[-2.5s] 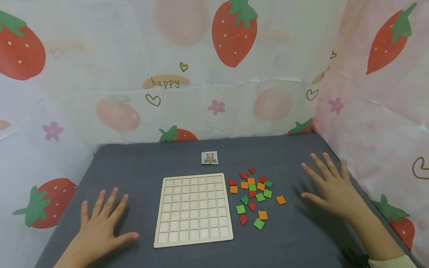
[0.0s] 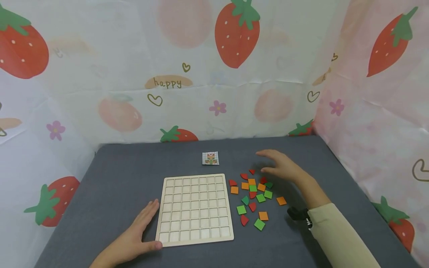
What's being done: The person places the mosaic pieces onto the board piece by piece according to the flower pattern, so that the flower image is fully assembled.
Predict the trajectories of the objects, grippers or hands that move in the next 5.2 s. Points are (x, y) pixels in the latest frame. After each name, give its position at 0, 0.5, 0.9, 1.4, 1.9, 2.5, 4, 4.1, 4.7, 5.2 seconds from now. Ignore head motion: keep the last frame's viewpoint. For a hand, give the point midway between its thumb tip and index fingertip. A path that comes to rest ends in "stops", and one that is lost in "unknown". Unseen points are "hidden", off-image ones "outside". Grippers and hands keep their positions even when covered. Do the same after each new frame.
red triangular mosaic piece: (253, 171) (253, 171) (253, 171) (252, 171) (252, 171) (254, 173) (243, 168) (241, 168) (225, 169) (212, 173)
right hand: (253, 161) (248, 165) (245, 168) (245, 169) (245, 170) (247, 172) (237, 167) (235, 166) (220, 168) (208, 172)

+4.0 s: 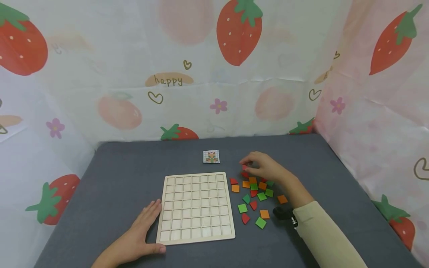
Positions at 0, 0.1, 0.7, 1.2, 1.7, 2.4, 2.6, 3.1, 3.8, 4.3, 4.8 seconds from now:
red triangular mosaic piece: (245, 167) (242, 167) (227, 168) (213, 172) (204, 176) (197, 181) (196, 183) stops
right hand: (238, 165) (236, 165) (222, 166) (209, 170) (200, 174) (194, 179) (193, 180) stops

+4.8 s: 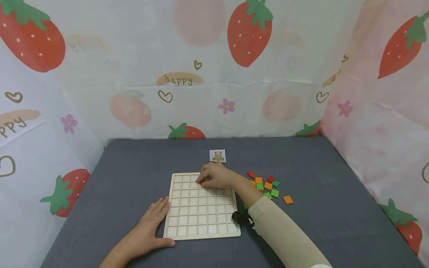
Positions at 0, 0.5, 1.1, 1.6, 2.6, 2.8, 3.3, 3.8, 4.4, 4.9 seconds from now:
right hand: (198, 181) (199, 180) (202, 174) (216, 172) (254, 167) (257, 166) (262, 169) (263, 174) stops

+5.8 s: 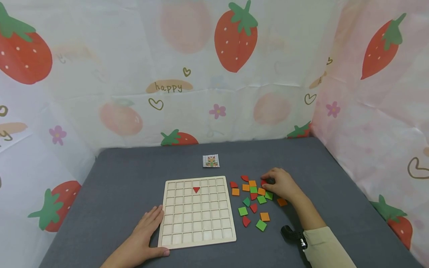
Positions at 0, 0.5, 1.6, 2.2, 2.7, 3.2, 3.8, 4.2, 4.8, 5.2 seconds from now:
red quarter-circle mosaic piece: (264, 182) (264, 182) (262, 181) (256, 177) (237, 177) (218, 179) (206, 184) (204, 188) stops
right hand: (256, 179) (256, 180) (254, 179) (248, 176) (232, 177) (214, 178) (203, 182) (201, 185) stops

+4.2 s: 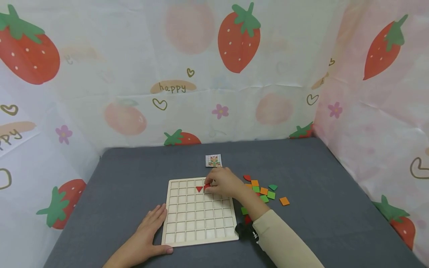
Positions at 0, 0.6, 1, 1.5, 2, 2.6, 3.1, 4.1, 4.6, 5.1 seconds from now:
right hand: (204, 184) (204, 186) (203, 186) (204, 187) (206, 187) (213, 180) (227, 176) (240, 172) (234, 175) (230, 178)

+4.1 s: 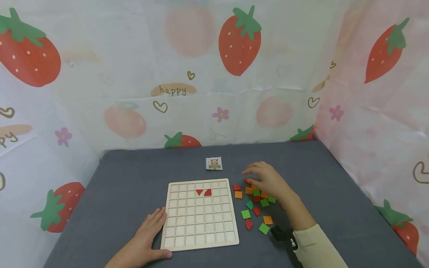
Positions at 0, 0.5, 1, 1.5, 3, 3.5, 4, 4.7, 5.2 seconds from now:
red quarter-circle mosaic piece: (237, 188) (237, 188) (237, 188) (235, 187) (220, 181) (205, 184) (197, 186) (191, 192) (190, 193)
right hand: (241, 175) (235, 179) (230, 182) (229, 184) (214, 179) (201, 182) (194, 183) (187, 189) (186, 190)

